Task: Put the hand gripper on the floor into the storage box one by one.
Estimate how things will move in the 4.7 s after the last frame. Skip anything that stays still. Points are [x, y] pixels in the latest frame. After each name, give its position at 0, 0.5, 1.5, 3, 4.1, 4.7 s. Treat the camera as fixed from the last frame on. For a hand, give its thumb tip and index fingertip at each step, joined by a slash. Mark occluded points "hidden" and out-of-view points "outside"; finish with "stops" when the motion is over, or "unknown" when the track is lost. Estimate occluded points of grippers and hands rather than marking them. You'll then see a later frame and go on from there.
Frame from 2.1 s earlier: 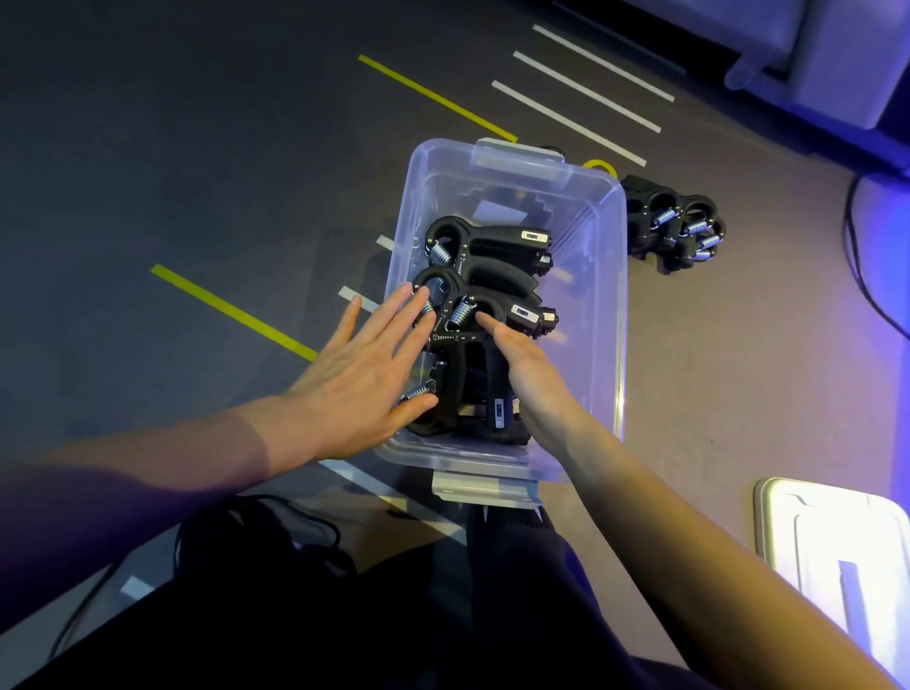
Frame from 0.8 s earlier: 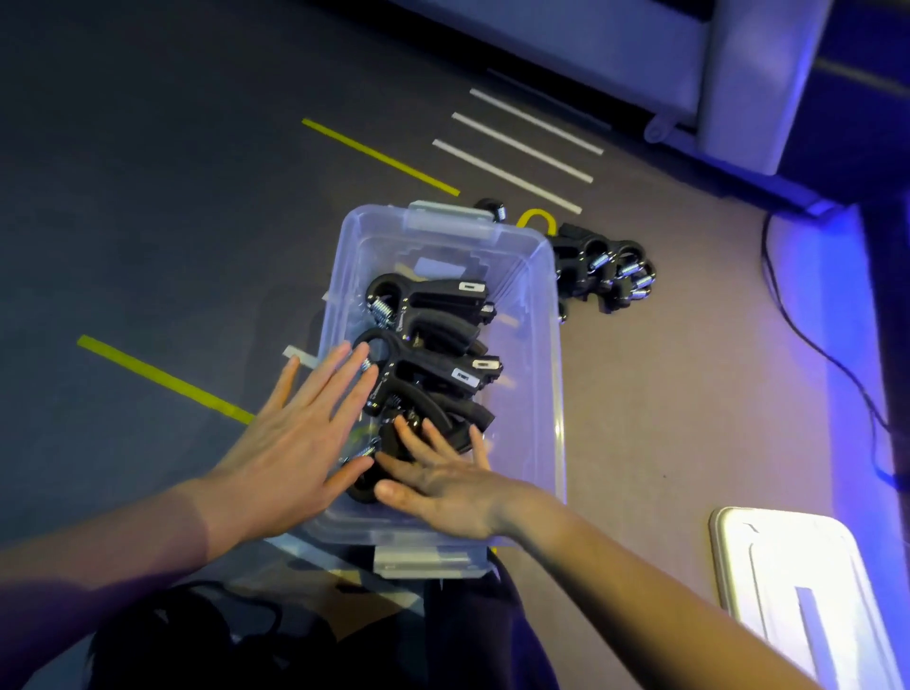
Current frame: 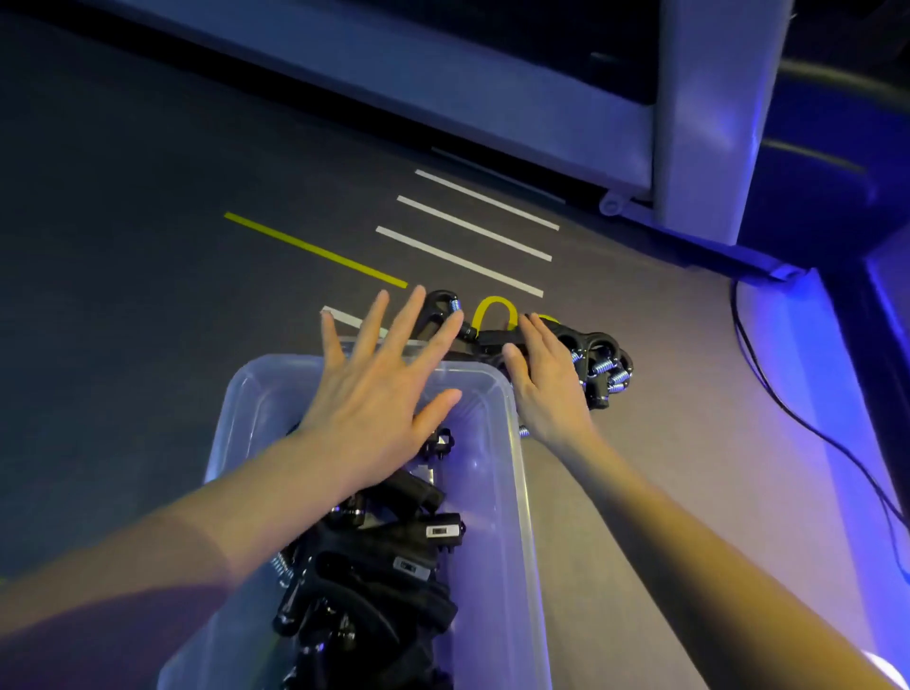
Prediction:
black hand gripper: hidden hidden [531, 323] [352, 484] [361, 447] [340, 492]
left hand: [460, 381]/[458, 301] [455, 390]/[436, 348] [440, 404]/[432, 317] [290, 650]/[277, 524] [283, 655]/[269, 521] [283, 654]/[268, 520]
right hand: [506, 343]/[520, 311] [487, 379]/[495, 334] [525, 358]/[556, 323] [396, 475]/[405, 458] [386, 458]/[393, 447] [399, 533]/[342, 447]

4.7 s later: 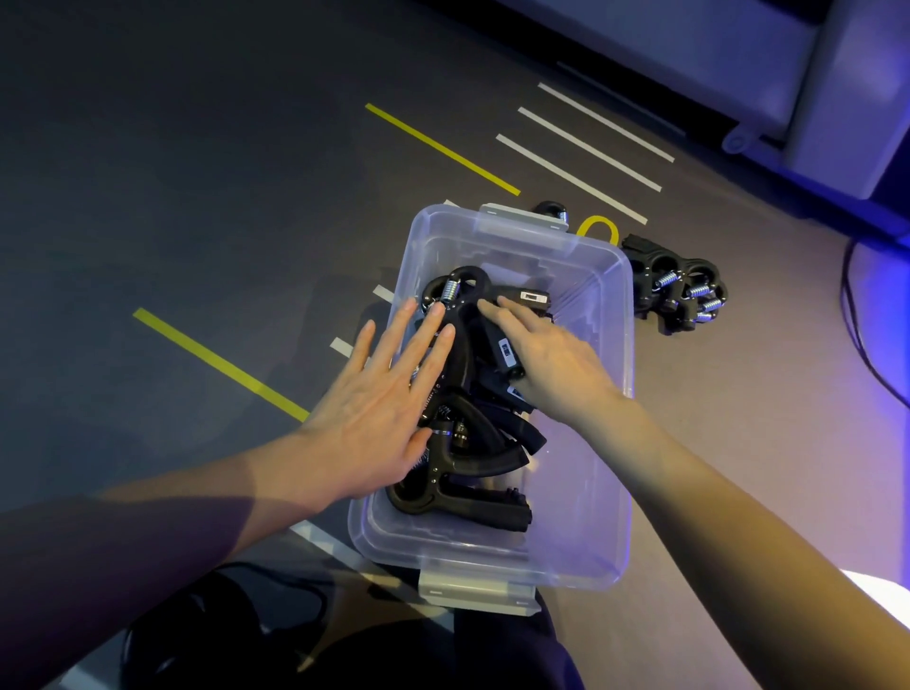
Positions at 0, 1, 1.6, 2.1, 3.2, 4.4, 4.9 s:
black hand gripper: [475, 330] [473, 314] [484, 300] stops
black hand gripper: hidden hidden hidden hidden [657, 286] [522, 321] [488, 384]
left hand: [433, 423]/[441, 321] [448, 423]/[451, 318] [447, 418]/[445, 322] [630, 291]/[607, 195] [624, 290]/[621, 207] [451, 414]/[439, 313] [444, 410]/[454, 329]
right hand: [513, 373]/[481, 296] [483, 320]/[472, 275] [475, 336]/[475, 277] [631, 245]/[644, 204] [670, 290]/[661, 255] [567, 347]/[543, 374] [467, 446]/[438, 431]

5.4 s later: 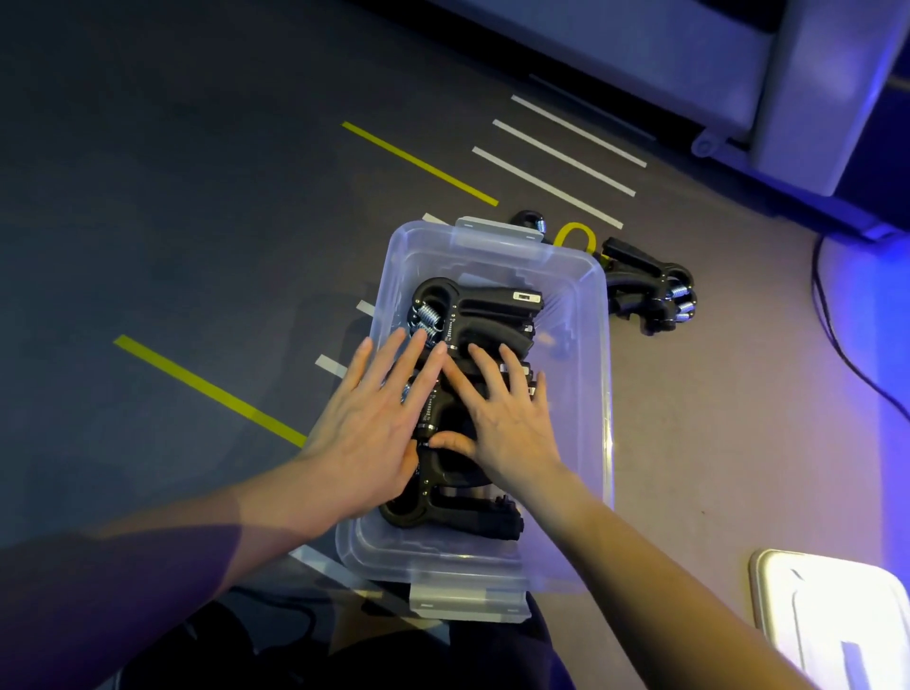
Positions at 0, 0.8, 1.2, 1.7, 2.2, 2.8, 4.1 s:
black hand gripper: [648, 294] [648, 294] [648, 294] [649, 289] [651, 271] [661, 335] [447, 476]
left hand: [408, 444]/[437, 343] [497, 393]/[487, 310] [529, 279]/[519, 222] [532, 292]/[520, 222] [526, 296]/[522, 217] [440, 379]/[437, 283] [427, 457]/[469, 420]
right hand: [426, 431]/[448, 361] [561, 337]/[589, 277] [621, 299]/[636, 278] [629, 298]/[628, 271] [640, 295]/[647, 281] [648, 341]/[658, 325] [442, 499]/[467, 432]

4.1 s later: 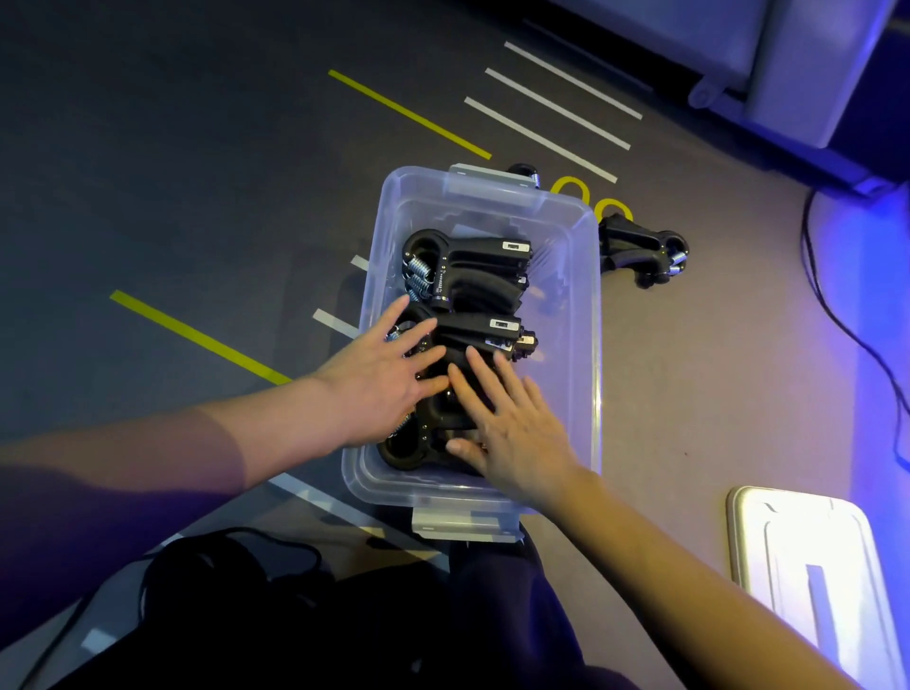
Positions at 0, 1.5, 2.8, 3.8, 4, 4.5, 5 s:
black hand gripper: [444, 420] [450, 441] stops
black hand gripper: hidden [676, 207] [701, 192] [463, 260] stops
left hand: [424, 399]/[464, 364] [520, 292]/[534, 234] [515, 296]/[512, 218] [434, 389]/[410, 308] [435, 390]/[411, 306] [471, 374]/[456, 286] [618, 269]/[600, 198]
right hand: [439, 438]/[462, 379] [630, 264]/[606, 261] [718, 169]/[739, 146] [498, 254]/[504, 232] [453, 289]/[461, 234] [479, 243]/[489, 186] [622, 260]/[627, 227]

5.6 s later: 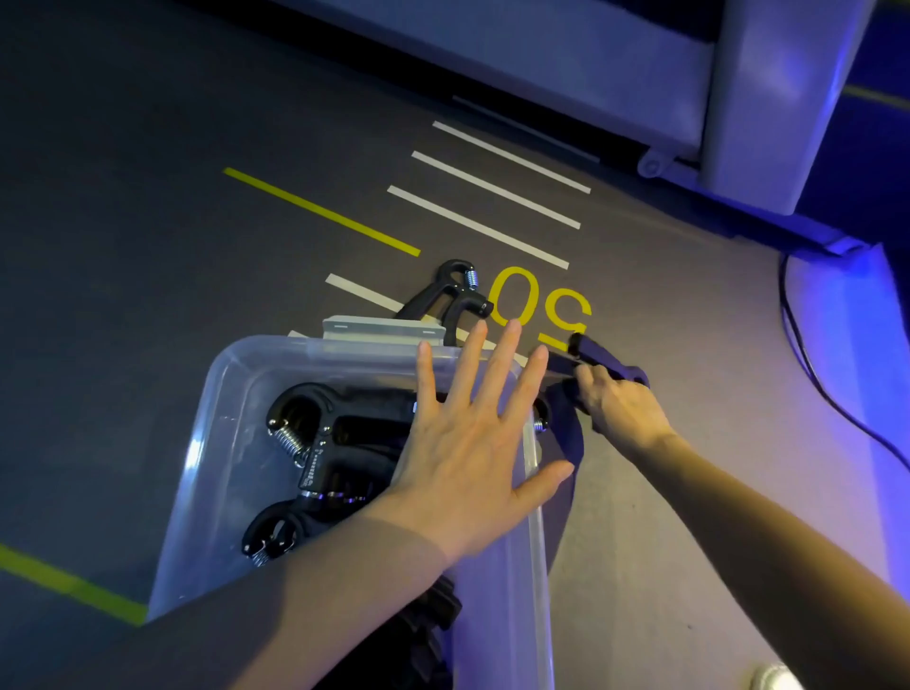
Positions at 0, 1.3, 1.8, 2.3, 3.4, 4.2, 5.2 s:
black hand gripper: [597, 367] [358, 567] [341, 557] stops
black hand gripper: [448, 296] [448, 296] [448, 296] [448, 296] [448, 296] [423, 281] outside
left hand: [563, 449]/[532, 343] outside/[182, 585] outside/[303, 582] outside/[310, 571] [393, 377]/[351, 314] [388, 380]/[352, 315] [224, 601]/[221, 480]
right hand: [591, 392]/[587, 370] [403, 620]/[423, 606] [374, 610]/[365, 515] [349, 600]/[373, 494] [435, 330]/[424, 303] [453, 310]/[451, 307] [495, 681]/[453, 639]

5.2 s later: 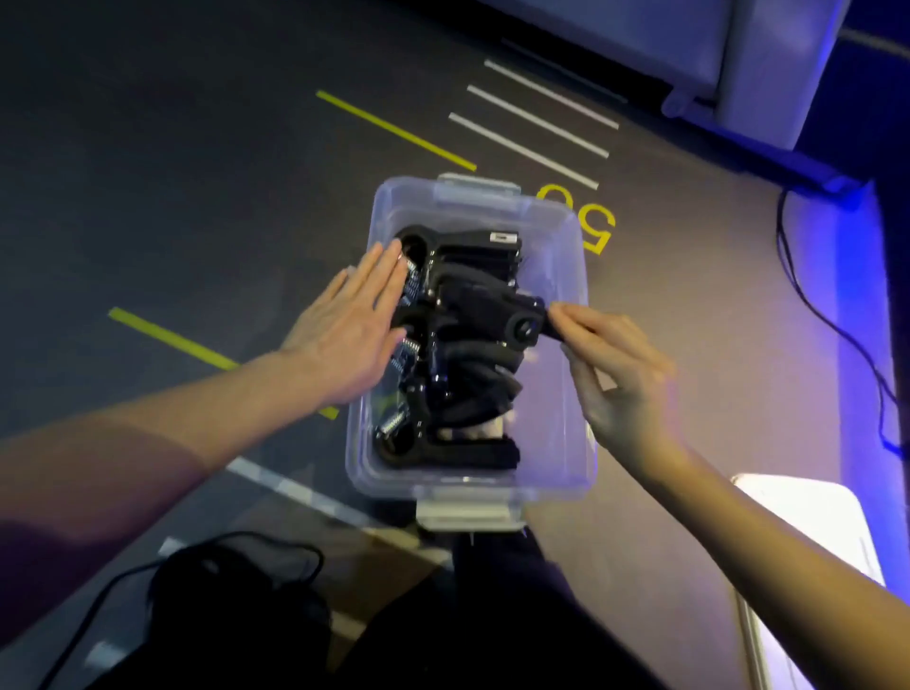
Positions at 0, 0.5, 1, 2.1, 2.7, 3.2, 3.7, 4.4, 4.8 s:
clear plastic storage box: [475, 339] [475, 339] [475, 339] [433, 358] [239, 343] [238, 335] stops
black hand gripper: [491, 310] [456, 422] [448, 440] [230, 424] stops
black hand gripper: hidden hidden hidden hidden [415, 296] [415, 296] [415, 296] [415, 296] [452, 284]
left hand: [403, 321]/[403, 249] [428, 438]/[452, 368] [415, 439]/[427, 388] [317, 364]/[322, 245] [108, 365]/[70, 236] [191, 345]/[108, 271] [382, 413]/[366, 342] [431, 321]/[375, 242] [433, 324]/[383, 244]
right hand: [570, 345]/[550, 314] [525, 420]/[483, 398] [499, 439]/[475, 392] [546, 368]/[529, 310] [354, 318]/[340, 268] [304, 316]/[340, 252] [442, 337]/[443, 293] [436, 325]/[430, 296] [471, 309]/[454, 283]

